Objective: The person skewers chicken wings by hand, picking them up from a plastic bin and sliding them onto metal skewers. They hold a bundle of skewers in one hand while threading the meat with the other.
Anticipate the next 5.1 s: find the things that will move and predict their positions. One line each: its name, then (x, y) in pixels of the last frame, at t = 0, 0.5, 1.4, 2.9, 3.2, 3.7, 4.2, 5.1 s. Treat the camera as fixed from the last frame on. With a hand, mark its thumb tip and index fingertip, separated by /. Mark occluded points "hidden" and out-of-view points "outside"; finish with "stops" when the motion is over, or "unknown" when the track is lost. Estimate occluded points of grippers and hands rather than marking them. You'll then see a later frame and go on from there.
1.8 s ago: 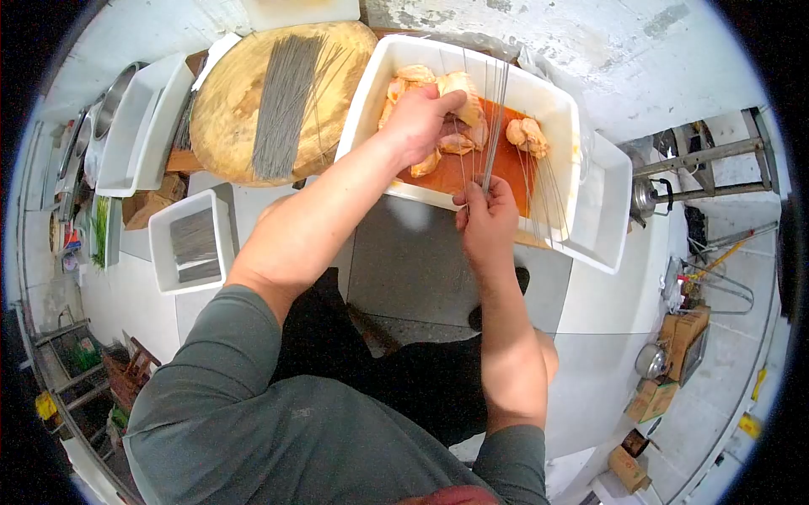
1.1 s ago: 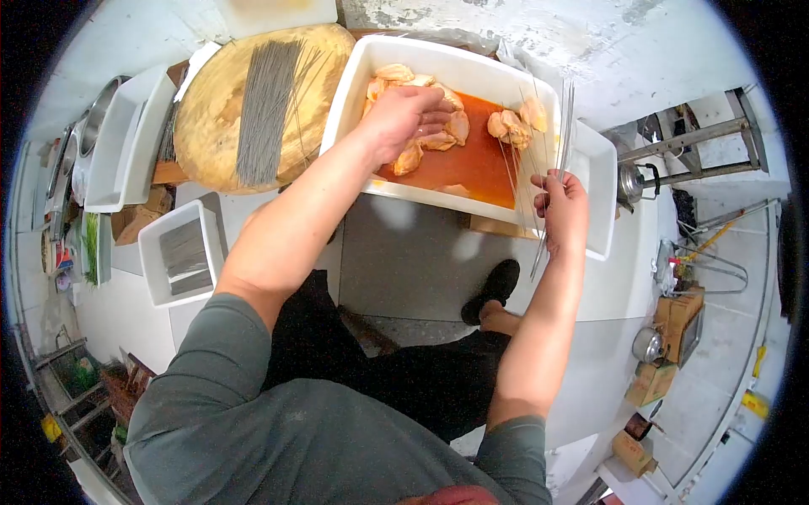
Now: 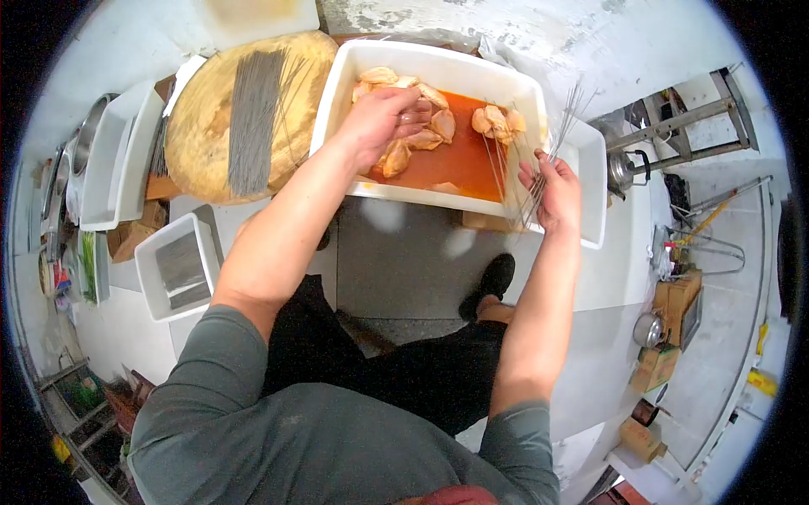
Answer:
bundle of metal skewers: (546, 168) (557, 182) (540, 188) (472, 192) (470, 188) (477, 194) (477, 193) (477, 187)
marinated chicken wing: hidden hidden (388, 148) (415, 89) (404, 80) (404, 74) (409, 75) (420, 80)
left hand: (414, 91)/(424, 97) (415, 88)/(425, 96) (401, 142)/(387, 137) (404, 93)/(418, 81) (403, 79)/(406, 75) (402, 70)/(403, 67) (407, 72)/(410, 68) (419, 79)/(424, 81)
right hand: (545, 156)/(538, 155) (554, 168)/(548, 172) (532, 196)/(521, 195) (468, 214)/(464, 213) (464, 212)/(459, 211) (472, 220)/(466, 221) (472, 216)/(466, 220) (472, 209)/(470, 211)

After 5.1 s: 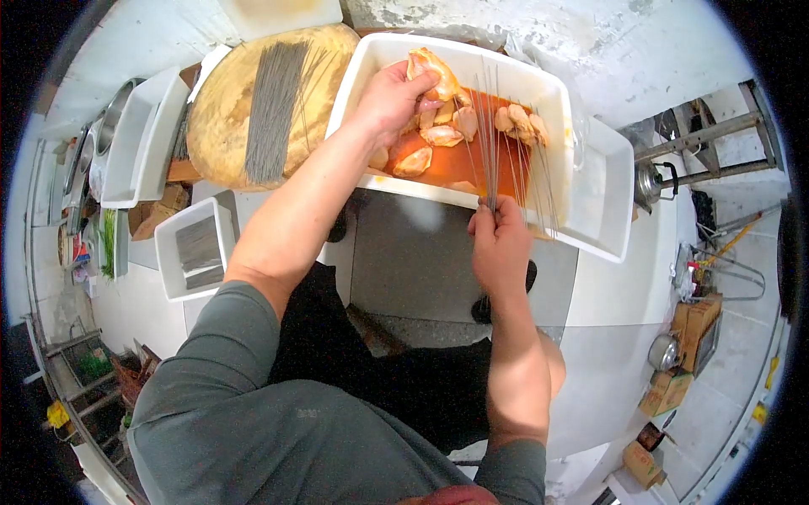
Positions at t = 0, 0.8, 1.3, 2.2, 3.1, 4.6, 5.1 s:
bundle of metal skewers: (490, 187) (493, 178) (494, 178) (507, 170) (496, 173) (500, 163) (502, 161)
marinated chicken wing: (435, 73) (427, 68) (425, 66) (441, 78) (426, 72) (468, 94) (445, 83)
left hand: (434, 72)/(440, 74) (419, 60)/(434, 64) (417, 55)/(431, 59) (439, 65)/(449, 72) (416, 52)/(434, 54) (439, 89)/(450, 95) (441, 84)/(449, 86)
right hand: (484, 209)/(483, 212) (485, 200)/(481, 199) (486, 203)/(483, 202) (498, 196)/(494, 199) (489, 199)/(488, 196) (491, 186)/(487, 183) (496, 180)/(492, 181)

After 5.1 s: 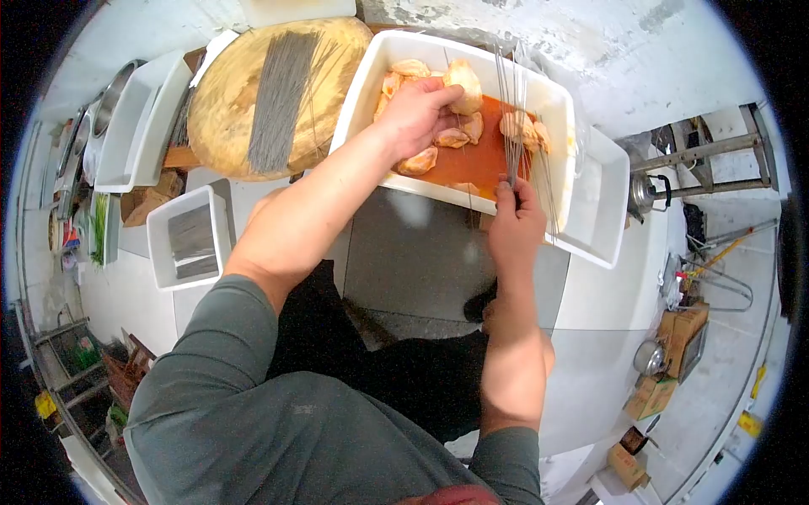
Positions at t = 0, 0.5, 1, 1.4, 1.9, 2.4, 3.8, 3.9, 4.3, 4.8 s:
bundle of metal skewers: (512, 167) (486, 182) (491, 180) (494, 186) (493, 188) (495, 183) (499, 152) (497, 154) (499, 154) (482, 159)
marinated chicken wing: (463, 87) (450, 77) (448, 73) (431, 57) (435, 58) (436, 58) (466, 87) (465, 87) (471, 95) (451, 75)
left hand: (460, 88)/(466, 90) (455, 83)/(457, 83) (448, 75)/(453, 74) (429, 57)/(437, 56) (432, 57)/(443, 57) (430, 58)/(445, 61) (465, 91)/(475, 91) (463, 88)/(474, 91) (471, 97)/(481, 102) (447, 75)/(458, 78)
right hand: (506, 185)/(501, 185) (477, 196)/(478, 195) (479, 195)/(477, 193) (483, 207)/(478, 201) (481, 206)/(479, 207) (482, 205)/(479, 202) (483, 169)/(481, 169) (481, 169)/(479, 169) (484, 169)/(478, 169) (468, 179)/(468, 179)

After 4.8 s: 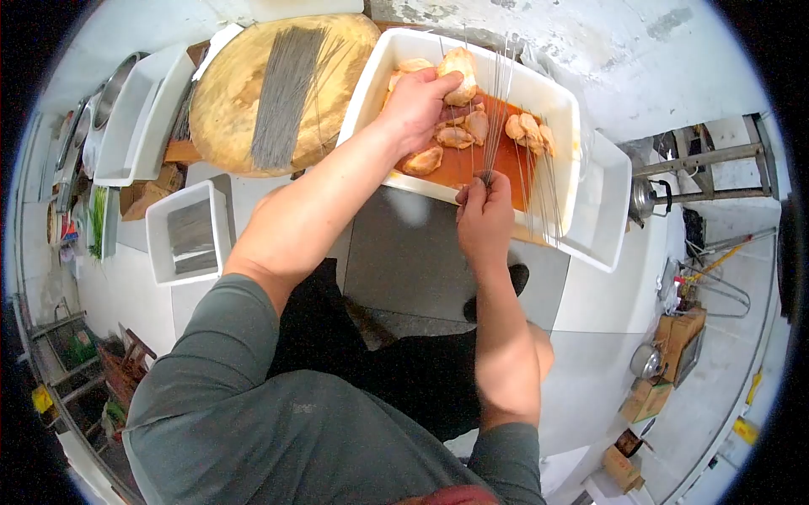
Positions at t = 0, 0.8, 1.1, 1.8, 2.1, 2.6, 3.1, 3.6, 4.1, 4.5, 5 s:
bundle of metal skewers: (489, 162) (490, 163) (493, 168) (530, 166) (534, 167) (558, 180) (578, 201) (568, 196) (506, 194) (499, 178) (488, 180)
marinated chicken wing: (459, 76) (461, 85) (452, 89) (501, 125) stops
marinated chicken wing: hidden hidden hidden hidden hidden (459, 139) (464, 139) (461, 132) (419, 91) (436, 65) (432, 64)
left hand: (458, 76)/(467, 79) (461, 86)/(468, 92) (454, 78)/(459, 85) (458, 85)/(463, 92) (459, 84)/(464, 93) (454, 98)/(450, 105) (461, 136)/(453, 128) (458, 139)/(453, 122) (422, 83)/(427, 85) (432, 59)/(441, 63) (434, 59)/(440, 61)
right hand: (475, 181)/(474, 181) (471, 174)/(473, 177) (480, 180)/(476, 183) (522, 164)/(514, 164) (524, 170)/(517, 171) (549, 187)/(539, 187) (569, 217)/(558, 215) (563, 214)/(551, 213) (493, 213)/(490, 211) (478, 192)/(479, 196) (474, 199)/(473, 197)

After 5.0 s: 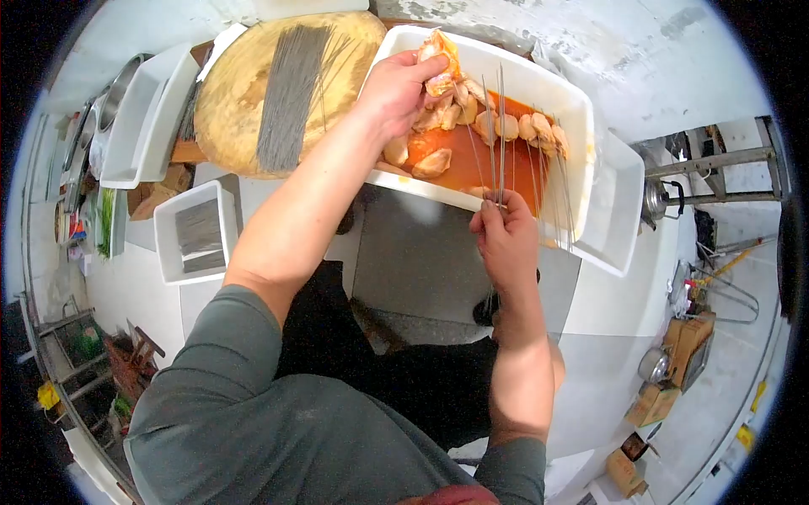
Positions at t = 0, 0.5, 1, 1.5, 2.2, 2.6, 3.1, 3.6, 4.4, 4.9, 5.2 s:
bundle of metal skewers: (499, 184) (500, 176) (497, 170) (501, 160) (504, 149) (504, 162) (509, 158) (539, 169) (506, 170) (510, 170) (501, 169)
marinated chicken wing: (440, 63) (460, 80) (455, 73) (455, 75) (469, 89) (453, 76) (463, 86) (463, 86) (457, 78) stops
left hand: (442, 58)/(449, 60) (469, 77)/(469, 78) (453, 57)/(466, 63) (455, 58)/(469, 67) (473, 81)/(482, 95) (456, 61)/(466, 71) (462, 77)/(470, 87) (465, 82)/(468, 87) (469, 79)/(468, 81) (468, 77)/(469, 76) (471, 85)/(471, 83)
right hand: (485, 205)/(483, 201) (483, 196)/(478, 201) (481, 191)/(475, 197) (489, 184)/(484, 185) (492, 167)/(488, 169) (492, 181)/(486, 188) (495, 175)/(487, 178) (531, 177)/(523, 176) (489, 186)/(489, 186) (493, 184)/(491, 188) (488, 183)/(484, 186)

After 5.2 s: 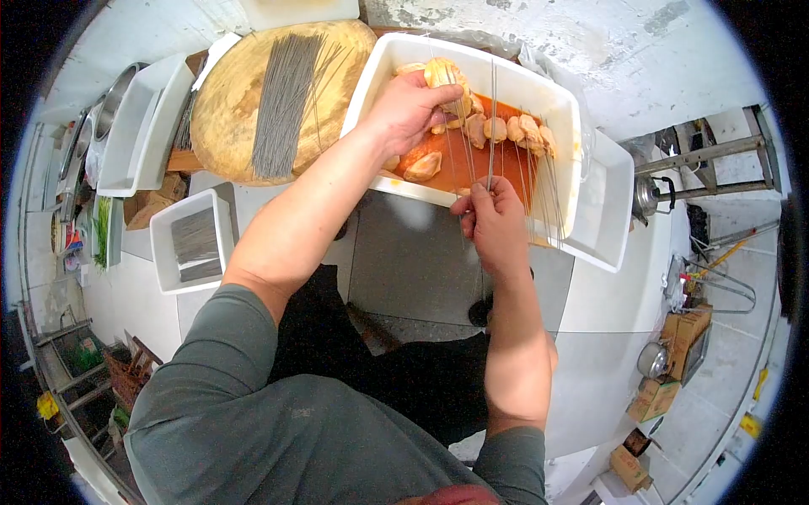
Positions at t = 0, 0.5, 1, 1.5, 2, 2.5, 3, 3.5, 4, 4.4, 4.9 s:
bundle of metal skewers: (489, 169) (490, 168) (488, 182) (491, 181) (496, 173) (493, 170) (491, 171) (495, 166) (497, 164) (501, 156) (495, 163)
marinated chicken wing: (446, 85) (438, 76) (412, 55) (419, 60) (434, 69) (430, 63) (427, 61) (453, 79) (457, 80) (462, 85) (456, 83)
left hand: (458, 90)/(458, 87) (442, 74)/(441, 75) (408, 48)/(420, 51) (417, 54)/(426, 56) (436, 63)/(442, 68) (426, 56)/(434, 57) (425, 58)/(433, 57) (454, 77)/(465, 78) (459, 80)/(467, 77) (462, 87)/(471, 86) (453, 82)/(461, 83)
right hand: (477, 183)/(473, 186) (477, 184)/(474, 184) (471, 199)/(472, 198) (474, 199)/(474, 197) (479, 191)/(477, 191) (477, 189)/(475, 189) (476, 189)/(474, 190) (481, 182)/(476, 183) (480, 182)/(475, 184) (484, 171)/(477, 173) (477, 181)/(473, 182)

